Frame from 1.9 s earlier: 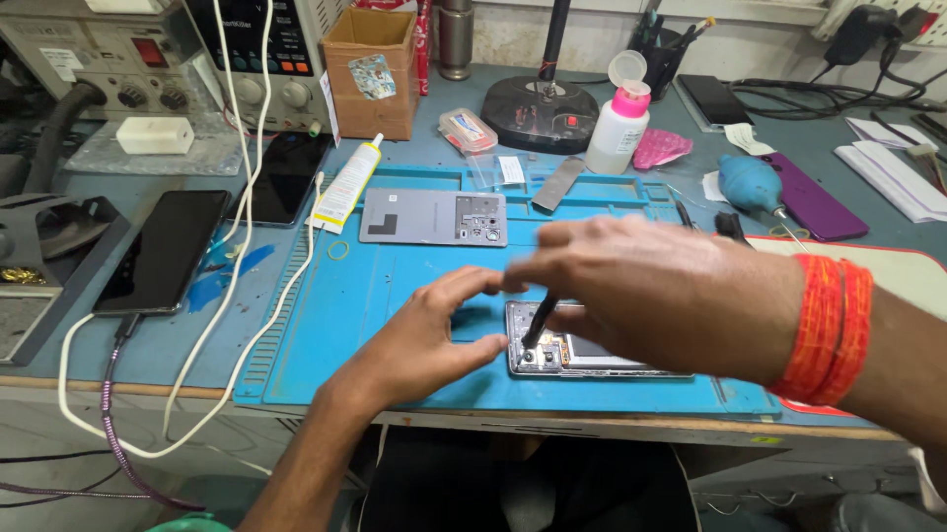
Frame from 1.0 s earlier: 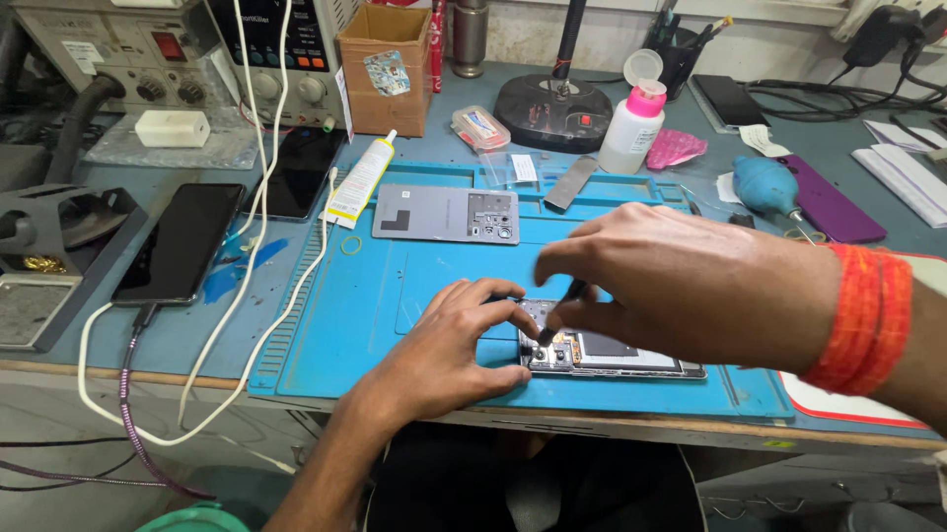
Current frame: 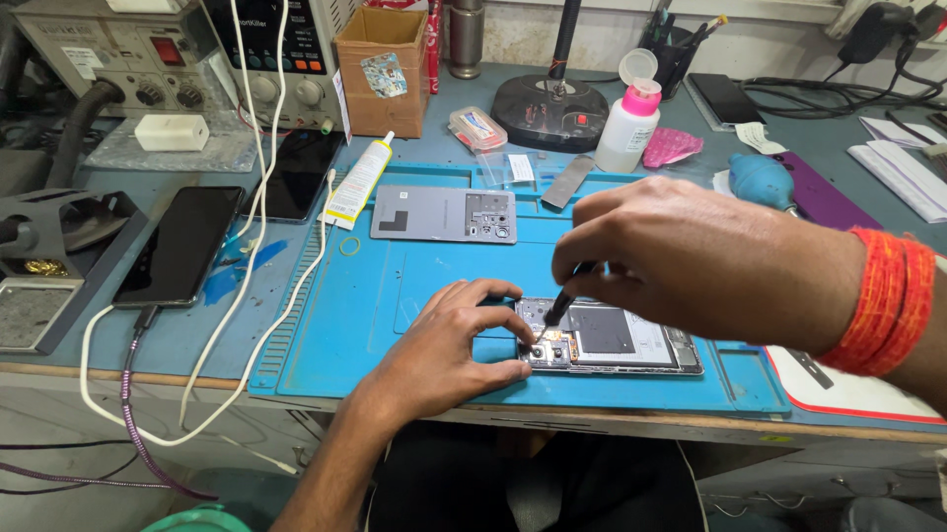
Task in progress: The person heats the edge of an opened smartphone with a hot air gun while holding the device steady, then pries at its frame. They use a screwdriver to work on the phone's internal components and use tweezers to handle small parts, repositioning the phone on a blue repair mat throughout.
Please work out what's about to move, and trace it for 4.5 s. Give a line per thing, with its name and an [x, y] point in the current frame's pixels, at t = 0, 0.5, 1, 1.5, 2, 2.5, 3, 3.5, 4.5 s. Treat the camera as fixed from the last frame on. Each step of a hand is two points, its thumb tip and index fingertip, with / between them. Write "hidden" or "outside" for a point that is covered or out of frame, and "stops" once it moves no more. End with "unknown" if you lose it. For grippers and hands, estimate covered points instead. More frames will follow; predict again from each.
black precision screwdriver: [564, 300] [569, 300] [568, 292] [577, 291] [575, 300] [581, 287] [585, 324] [581, 317] [580, 316]
left hand: [525, 376]/[524, 342] [526, 376]/[528, 334] [541, 334]/[552, 281] [531, 334]/[547, 333] [528, 336]/[548, 339] [537, 342]/[548, 334] [541, 331]/[535, 324] [538, 332]/[536, 326] [545, 375]/[547, 361]
right hand: [576, 302]/[568, 288] [578, 290]/[574, 286] [564, 305]/[527, 287] [604, 281]/[617, 269] [598, 289]/[600, 286] [604, 295]/[583, 282] [602, 319]/[590, 312] [592, 312]/[583, 302] [603, 329]/[621, 305]

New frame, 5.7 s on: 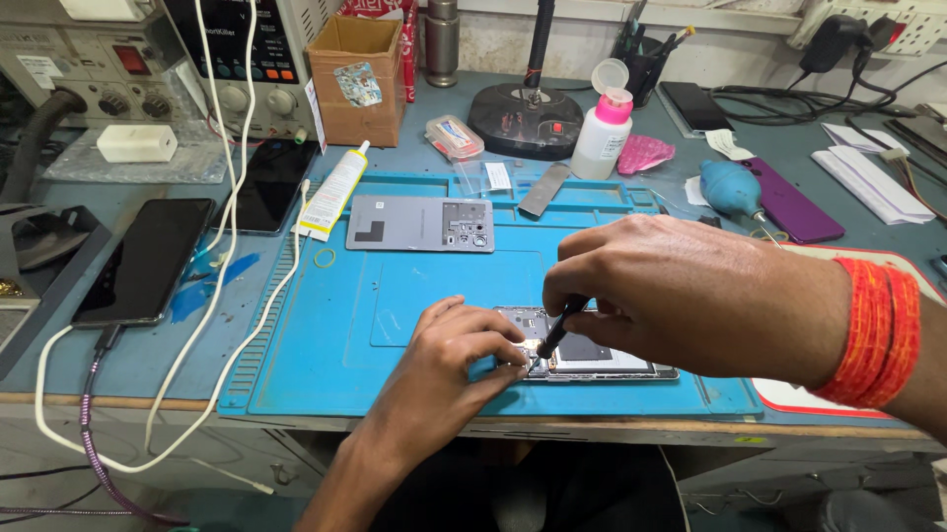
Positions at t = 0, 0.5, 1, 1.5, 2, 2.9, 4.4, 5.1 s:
opened smartphone: [586, 347] [586, 345] [589, 343] [589, 343] [589, 343] [549, 326] [415, 271] [445, 245]
black precision screwdriver: [561, 327] [547, 322] [623, 272] [681, 293] [678, 267] [647, 271] stops
left hand: [515, 374]/[515, 365] [520, 377]/[514, 368] [415, 303]/[406, 292] [365, 282]/[367, 265] [494, 373]/[488, 293] [483, 375]/[470, 278] [328, 281]/[316, 217] [326, 282]/[319, 222]
right hand: [576, 335]/[570, 320] [573, 324]/[564, 303] [674, 270]/[658, 251] [723, 309]/[721, 289] [702, 279]/[709, 261] [584, 329]/[560, 309] [485, 282]/[433, 269] [482, 257]/[455, 237]

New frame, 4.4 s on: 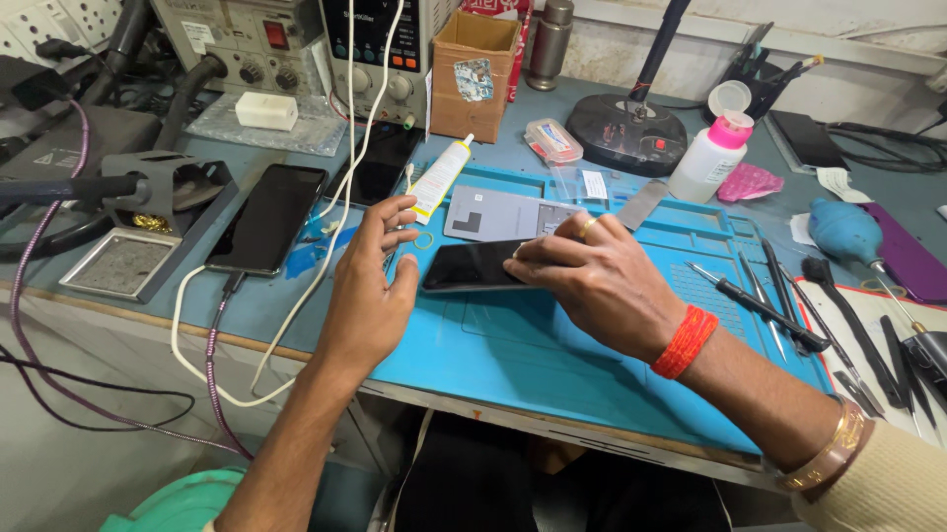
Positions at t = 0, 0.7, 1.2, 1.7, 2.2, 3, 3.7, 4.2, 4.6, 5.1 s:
opened smartphone: [496, 266] [532, 246] [630, 333] [626, 340] [621, 342] [614, 347] stops
left hand: [409, 262]/[409, 200] [407, 263]/[411, 206] [529, 294]/[537, 252] [534, 317]/[544, 273] [534, 306]/[554, 291] [538, 307]/[533, 297] [537, 307]/[531, 299] [532, 310]/[524, 303] [536, 306]/[520, 299] [535, 305]/[516, 299]
right hand: [559, 287]/[511, 267] [562, 263]/[540, 239] [665, 339]/[642, 308] [660, 346]/[648, 308] [653, 348]/[639, 309] [643, 351]/[629, 314] [641, 348]/[625, 316] [645, 349]/[629, 314] [645, 349]/[627, 316] [646, 346]/[635, 302]

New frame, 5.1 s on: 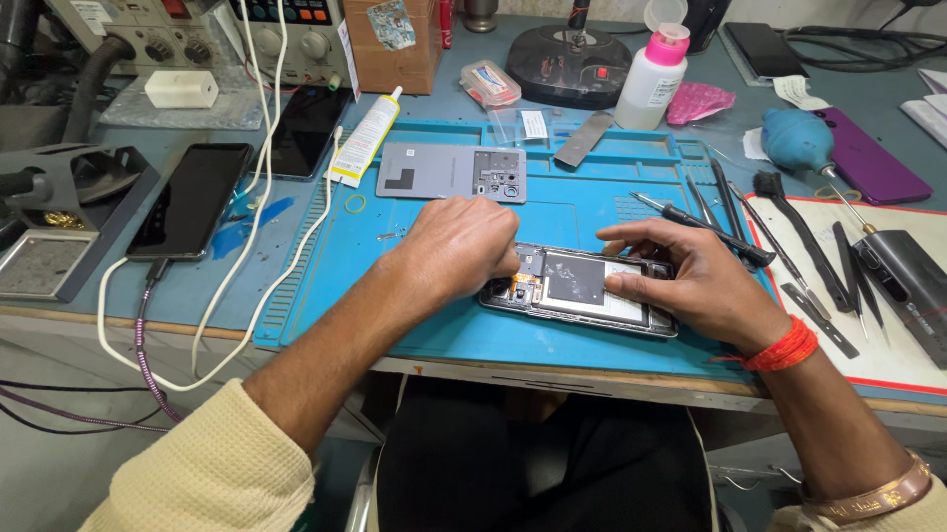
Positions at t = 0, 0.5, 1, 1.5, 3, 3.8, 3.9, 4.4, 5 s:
left hand: [499, 260]/[480, 255] [508, 254]/[486, 243] [369, 236]/[361, 224] [388, 214]/[379, 208] [487, 291]/[488, 279] [493, 290]/[479, 284] [495, 293]/[481, 282] [417, 239]/[408, 223] [396, 235]/[376, 223]
right hand: [612, 285]/[599, 243] [610, 287]/[597, 246] [611, 287]/[600, 253] [610, 287]/[599, 257] [610, 289]/[598, 259] [613, 287]/[601, 255] [613, 286]/[601, 257] [608, 289]/[601, 256] [700, 208]/[720, 203]

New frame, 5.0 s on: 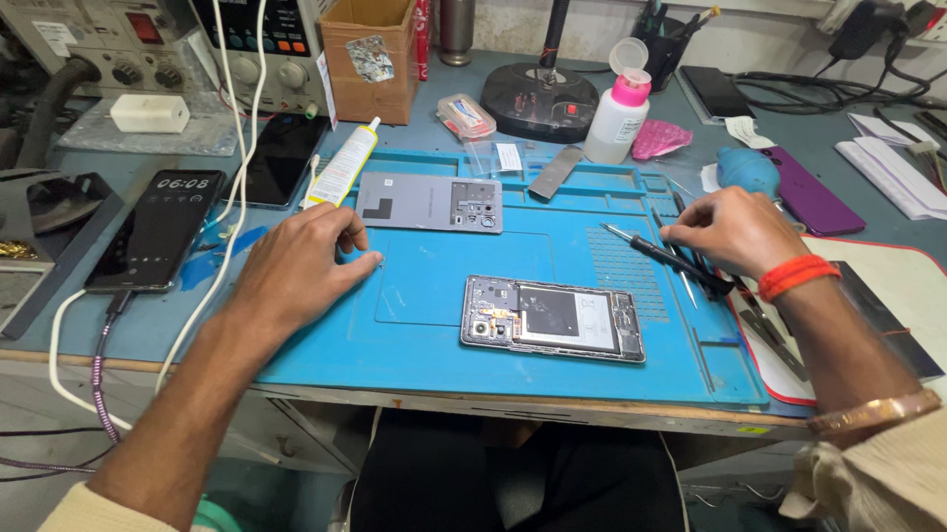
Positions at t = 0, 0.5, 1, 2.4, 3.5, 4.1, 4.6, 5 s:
opened smartphone: [552, 319] [552, 319] [561, 322] [564, 322] [565, 326] [574, 327] stops
black precision screwdriver: [669, 260] [669, 260] [669, 260] [669, 260] [669, 260] [653, 262] [493, 234] [480, 241]
silver tweezers: [681, 207] [709, 144] [612, 303] [615, 342] [727, 245] hidden hidden hidden
left hand: [371, 261]/[351, 249] [421, 271]/[424, 249] [493, 367]/[493, 273] [499, 376]/[494, 277] [484, 309]/[478, 297] [485, 294]/[485, 279] [479, 291]/[496, 270] [477, 292]/[494, 274]
right hand: [664, 235]/[682, 230] [737, 119]/[741, 124] [602, 310]/[625, 291] [613, 342]/[623, 325] [718, 252]/[715, 253] [672, 272]/[695, 271] [565, 237]/[554, 220] [553, 243]/[544, 225]

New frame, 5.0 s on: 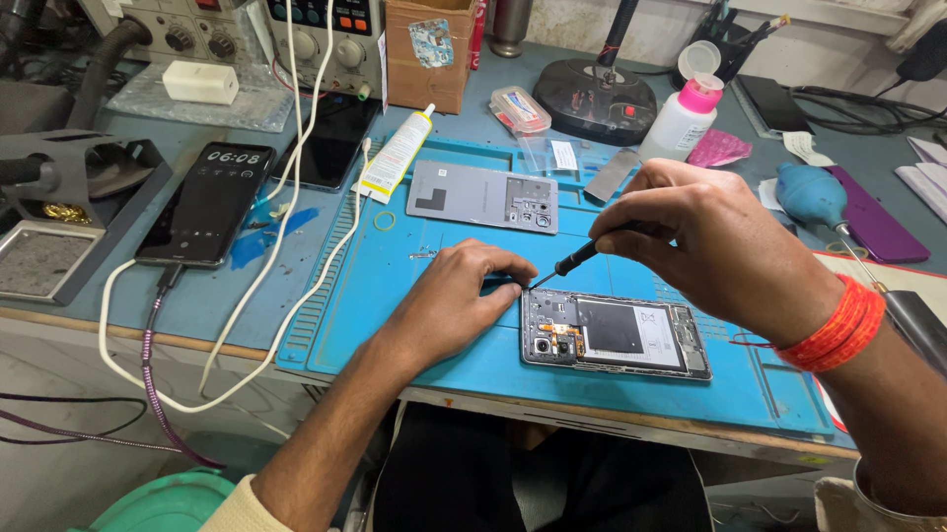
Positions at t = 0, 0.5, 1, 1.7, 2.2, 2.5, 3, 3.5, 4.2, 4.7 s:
black precision screwdriver: [590, 250] [589, 252] [567, 233] [569, 237] [578, 233] [582, 233] stops
right hand: [604, 249]/[596, 229] [597, 251]/[591, 233] [531, 247]/[526, 232] [563, 241]/[554, 227] [582, 230]/[561, 221] [575, 236]/[562, 222] stops

